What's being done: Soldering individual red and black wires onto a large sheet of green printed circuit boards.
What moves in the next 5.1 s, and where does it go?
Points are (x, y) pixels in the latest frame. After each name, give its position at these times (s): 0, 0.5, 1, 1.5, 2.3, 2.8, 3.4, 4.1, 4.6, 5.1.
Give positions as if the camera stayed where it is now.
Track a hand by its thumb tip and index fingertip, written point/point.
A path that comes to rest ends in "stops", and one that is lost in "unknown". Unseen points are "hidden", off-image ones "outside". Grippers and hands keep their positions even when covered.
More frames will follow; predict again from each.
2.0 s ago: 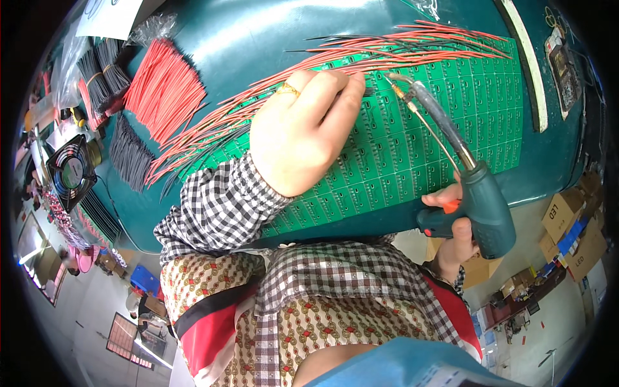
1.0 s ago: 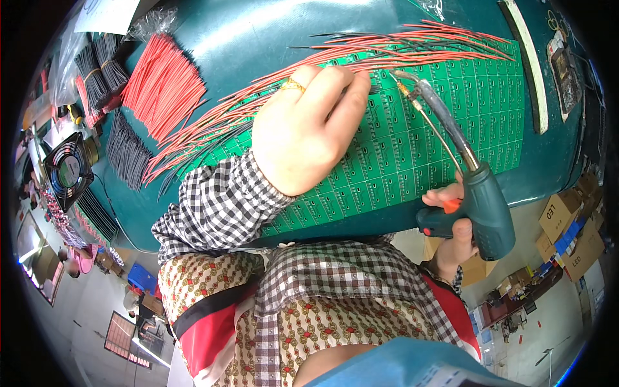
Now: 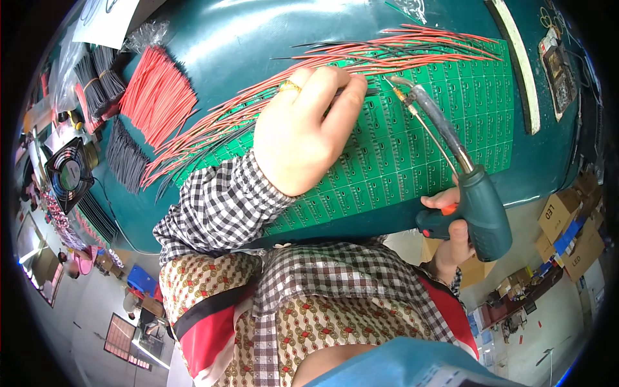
teal soldering gun: (478, 202) (474, 197) (479, 202) (492, 200) (484, 200) (479, 201) (475, 197) (493, 199) (491, 206) (482, 203)
small bunch of black wires: (370, 92) (372, 93) (371, 93) (370, 93) (385, 92) stops
left hand: (337, 104)/(359, 80) (340, 112)/(358, 80) (341, 110)/(359, 79) (339, 110)/(360, 80) (349, 93)/(378, 78) (347, 94)/(375, 79) (346, 95)/(372, 80) (347, 107)/(370, 79) (346, 96)/(378, 78) (342, 101)/(372, 81)
right hand: (458, 227)/(448, 183) (453, 220)/(442, 184) (458, 225)/(448, 181) (483, 224)/(467, 170) (466, 226)/(451, 186) (460, 225)/(445, 191) (455, 221)/(441, 187) (481, 225)/(466, 174) (479, 230)/(466, 177) (463, 225)/(449, 185)

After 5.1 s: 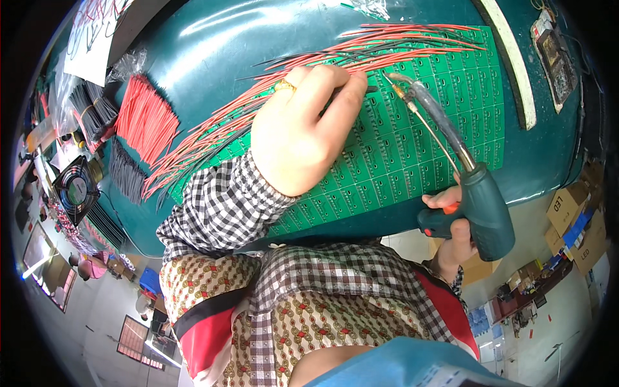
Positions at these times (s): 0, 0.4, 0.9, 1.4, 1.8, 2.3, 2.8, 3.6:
teal soldering gun: (481, 199) (478, 196) (482, 197) (511, 195) (510, 191) (486, 195) (480, 194) (496, 198)
right hand: (460, 224)/(447, 181) (459, 223)/(444, 184) (462, 222)/(449, 179) (512, 221)/(480, 165) (507, 215)/(485, 161) (468, 219)/(460, 172) (462, 220)/(446, 185) (480, 223)/(466, 172)

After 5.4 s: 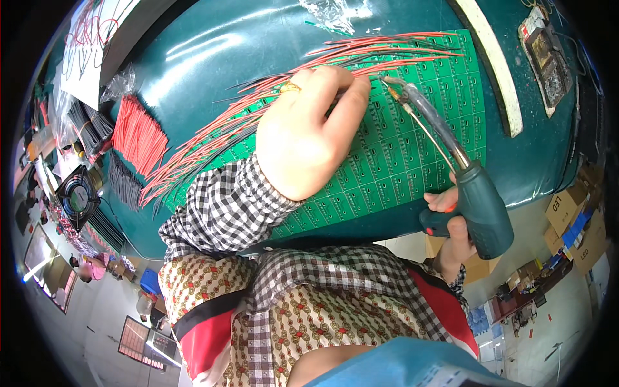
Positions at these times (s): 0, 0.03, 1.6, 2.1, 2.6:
left hand: (345, 107)/(360, 81) (345, 107)/(360, 81) (362, 91)/(384, 76) (360, 91)/(382, 76) unknown

